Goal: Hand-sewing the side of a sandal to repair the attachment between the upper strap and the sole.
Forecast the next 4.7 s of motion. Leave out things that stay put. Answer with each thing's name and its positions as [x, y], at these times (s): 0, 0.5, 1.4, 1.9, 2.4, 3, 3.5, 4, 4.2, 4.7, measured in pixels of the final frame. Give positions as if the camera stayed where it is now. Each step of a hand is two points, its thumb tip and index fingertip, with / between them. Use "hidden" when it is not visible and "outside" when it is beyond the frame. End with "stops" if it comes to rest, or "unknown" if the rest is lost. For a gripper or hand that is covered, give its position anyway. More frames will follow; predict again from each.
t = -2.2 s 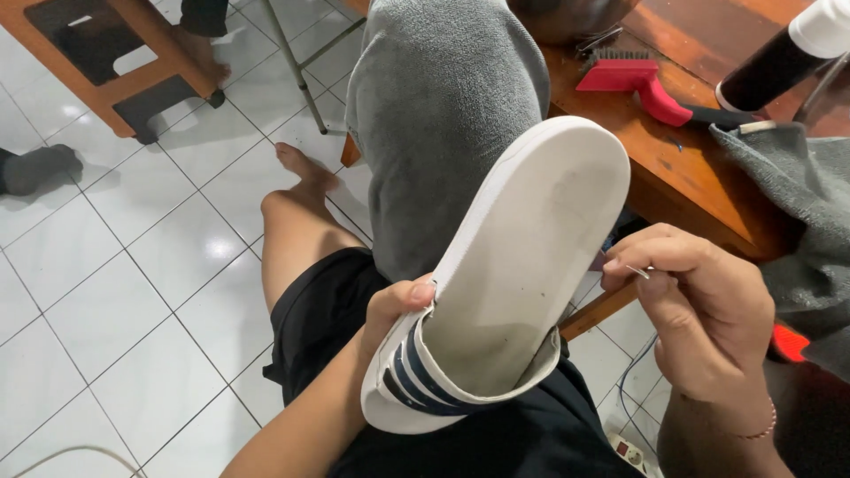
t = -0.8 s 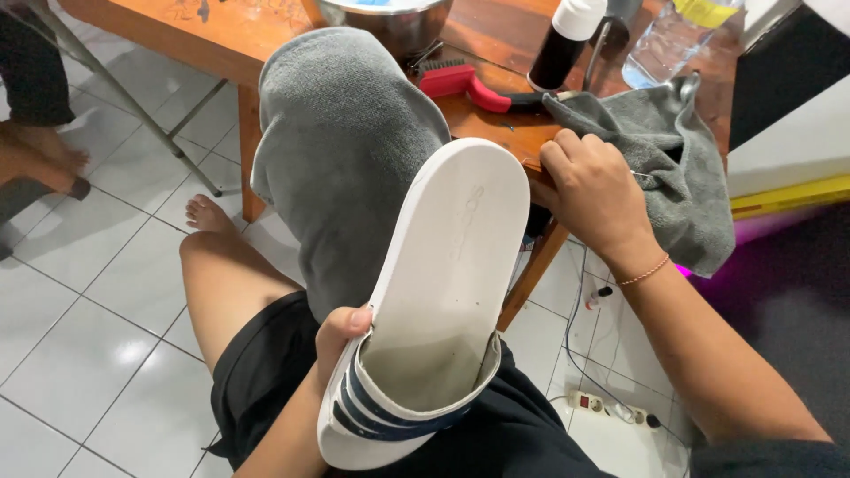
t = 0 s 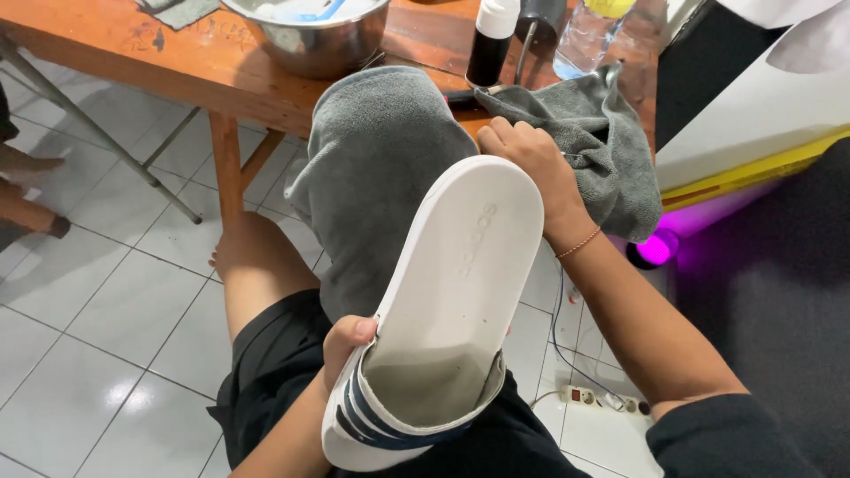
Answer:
white slide sandal with navy stripes: [438, 312] [416, 307] [403, 286] [382, 285] [397, 294] [396, 294] [399, 295] [398, 296] [401, 296] [411, 299]
thin double-ended metal hook pick: [566, 155] [537, 185] [453, 270] [452, 289] [435, 308] [440, 317] [435, 332] [477, 319] [472, 315] [453, 339]
left hand: [371, 327]/[481, 296] [363, 315]/[404, 319] [369, 306]/[413, 244] [340, 295]/[395, 264] [380, 330]/[392, 256] [380, 354]/[388, 259] [386, 364]/[384, 261] [386, 359]/[385, 262] [390, 360]/[388, 262] [405, 364]/[391, 266]
right hand: [489, 150]/[498, 163] [484, 166]/[490, 142] [469, 263]/[466, 265] [462, 279]/[462, 281] [447, 291]/[446, 297] [455, 306]/[449, 311] [457, 316]/[443, 326] [458, 337]/[452, 334] [457, 329]/[449, 329] [471, 334]/[462, 332]

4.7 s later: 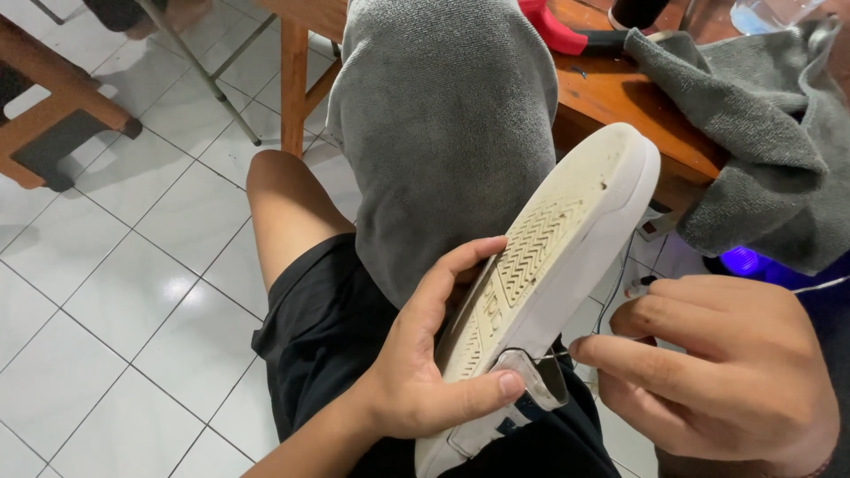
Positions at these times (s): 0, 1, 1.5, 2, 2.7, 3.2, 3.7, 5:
white slide sandal with navy stripes: [529, 295] [502, 262] [502, 269] [505, 270] [509, 266] [511, 266] stops
thin double-ended metal hook pick: [568, 353] [579, 321] [565, 332] [563, 326] [566, 332] [607, 323] [614, 326] [616, 333]
left hand: [516, 382]/[500, 242] [499, 346]/[516, 339] [493, 352]/[517, 356] [495, 355]/[529, 359] [506, 365]/[532, 357] [507, 364]/[532, 357] [506, 362]/[532, 356] [515, 363]/[538, 352]
right hand: [595, 352]/[584, 347] [602, 312]/[593, 316] [591, 324]/[579, 324] [587, 324]/[583, 321] [588, 332]/[580, 325] [580, 340]/[572, 331] [594, 344]/[583, 330] [593, 350]/[586, 338]

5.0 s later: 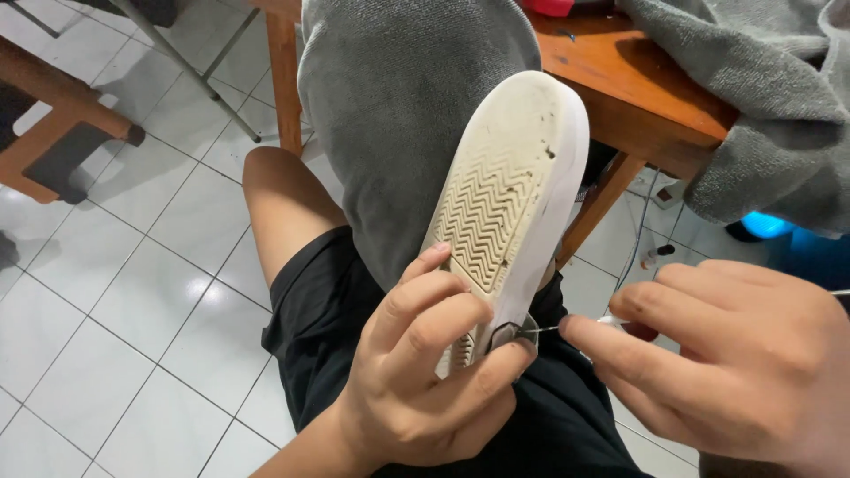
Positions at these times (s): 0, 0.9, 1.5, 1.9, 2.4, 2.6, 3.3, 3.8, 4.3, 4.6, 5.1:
thin double-ended metal hook pick: [610, 320] [571, 331] [604, 321] [601, 323] [596, 322] [598, 324] [598, 322] [599, 323] [560, 312] [559, 329] [599, 321]
left hand: [495, 361]/[521, 346] [492, 363]/[521, 349] [493, 364]/[525, 348] [479, 361]/[521, 351] stops
right hand: [586, 339]/[577, 327] [598, 346]/[598, 335] [581, 337]/[579, 329] [587, 344]/[573, 333] [581, 342]/[567, 330] [578, 346]/[569, 330] [586, 339]/[569, 331] [579, 344]/[572, 330] [599, 319]/[590, 313] [596, 332]/[578, 324] [583, 339]/[568, 331]

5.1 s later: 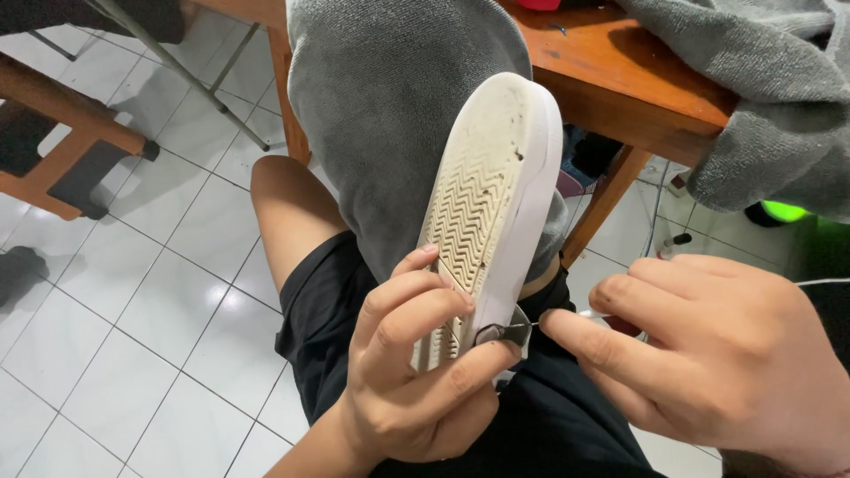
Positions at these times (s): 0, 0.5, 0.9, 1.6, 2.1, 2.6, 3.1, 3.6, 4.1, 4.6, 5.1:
white slide sandal with navy stripes: [483, 259] [484, 258] [487, 258] [479, 258] [480, 258] [464, 256] [475, 258] stops
thin double-ended metal hook pick: [591, 315] [589, 316] [593, 316] [588, 311] [588, 313] [535, 300] [537, 326] [583, 314] [584, 318] [582, 315] [581, 306]
left hand: [468, 361]/[515, 349] [472, 362]/[515, 347] [472, 358]/[514, 347] [468, 359]/[514, 346] [468, 358]/[514, 346] [445, 359]/[493, 344] [460, 360]/[511, 348] stops
right hand: [575, 333]/[562, 326] [583, 335]/[562, 327] [583, 342]/[569, 325] [569, 324]/[562, 319] [572, 334]/[564, 322] [575, 313]/[561, 301] [575, 323]/[560, 319] [565, 331]/[555, 324] [571, 326]/[554, 329] [587, 337]/[555, 326] [591, 329]/[553, 319]

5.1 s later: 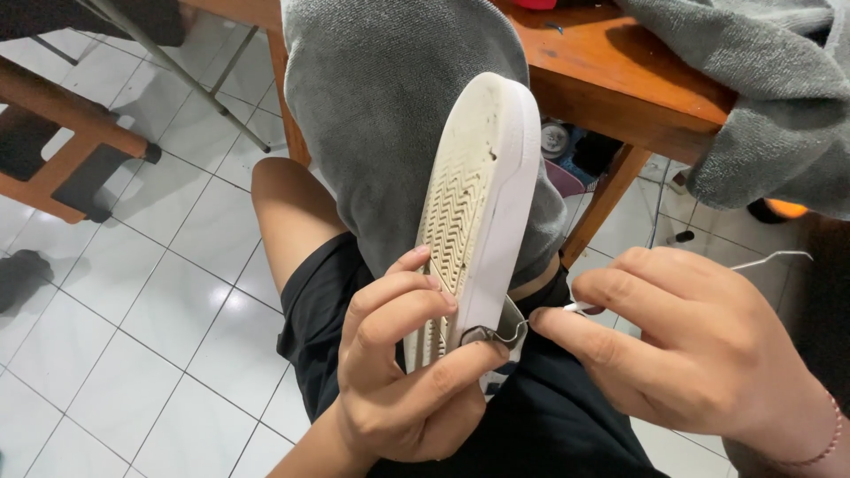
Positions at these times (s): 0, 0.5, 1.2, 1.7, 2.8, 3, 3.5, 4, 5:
thin double-ended metal hook pick: [578, 307] [588, 292] [574, 305] [576, 301] [541, 342] [545, 332] [563, 323] [563, 328] [576, 302]
left hand: [453, 360]/[505, 347] [455, 361]/[502, 349] [450, 360]/[501, 348] [448, 360]/[499, 348] [465, 368]/[499, 361] [470, 373]/[498, 358] [470, 369]/[495, 359] [470, 372]/[499, 358] [463, 366]/[500, 357]
right hand: [587, 330]/[550, 320] [580, 297]/[561, 294] [583, 319]/[542, 315] [589, 317]/[544, 315] [508, 345]/[515, 319] [504, 339]/[503, 324] [518, 353]/[517, 336] [501, 348]/[492, 330] [543, 327]/[536, 328]

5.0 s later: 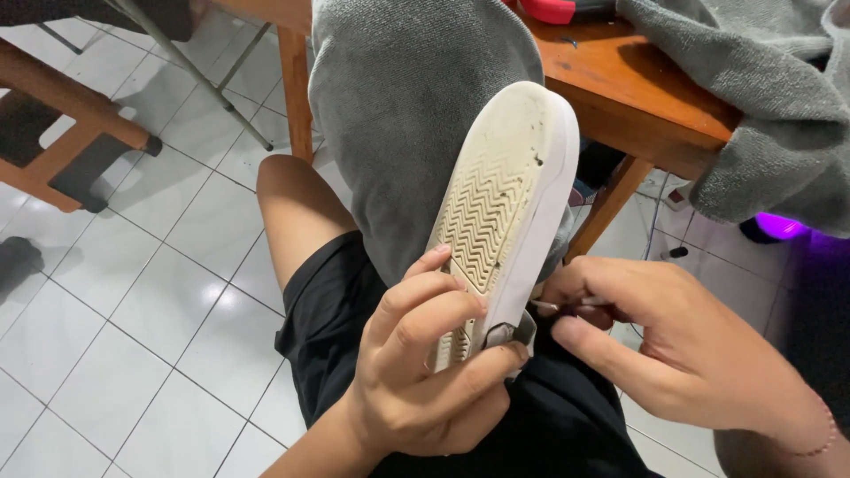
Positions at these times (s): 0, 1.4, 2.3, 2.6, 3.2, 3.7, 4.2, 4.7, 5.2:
white slide sandal with navy stripes: [497, 262] [493, 262] [493, 262] [497, 265] [497, 267] [497, 265] [495, 267] [478, 264] [475, 262]
thin double-ended metal hook pick: [591, 301] [535, 325] [558, 292] [560, 314] [575, 322] [571, 321] [558, 324] [552, 301] [609, 354]
left hand: [483, 358]/[520, 350] [481, 359]/[518, 350] [478, 358]/[516, 350] [487, 360]/[515, 347] [494, 360]/[511, 351] [488, 361]/[514, 349] [485, 357]/[510, 353] [458, 356]/[501, 355] [452, 359]/[495, 358]
right hand: [559, 324]/[549, 326] [599, 318]/[551, 325] [600, 312]/[578, 295] [525, 340]/[523, 325] [521, 344]/[531, 329] [524, 341]/[515, 337] [515, 342]/[533, 341] [539, 314]/[568, 333] [566, 329]/[531, 323]

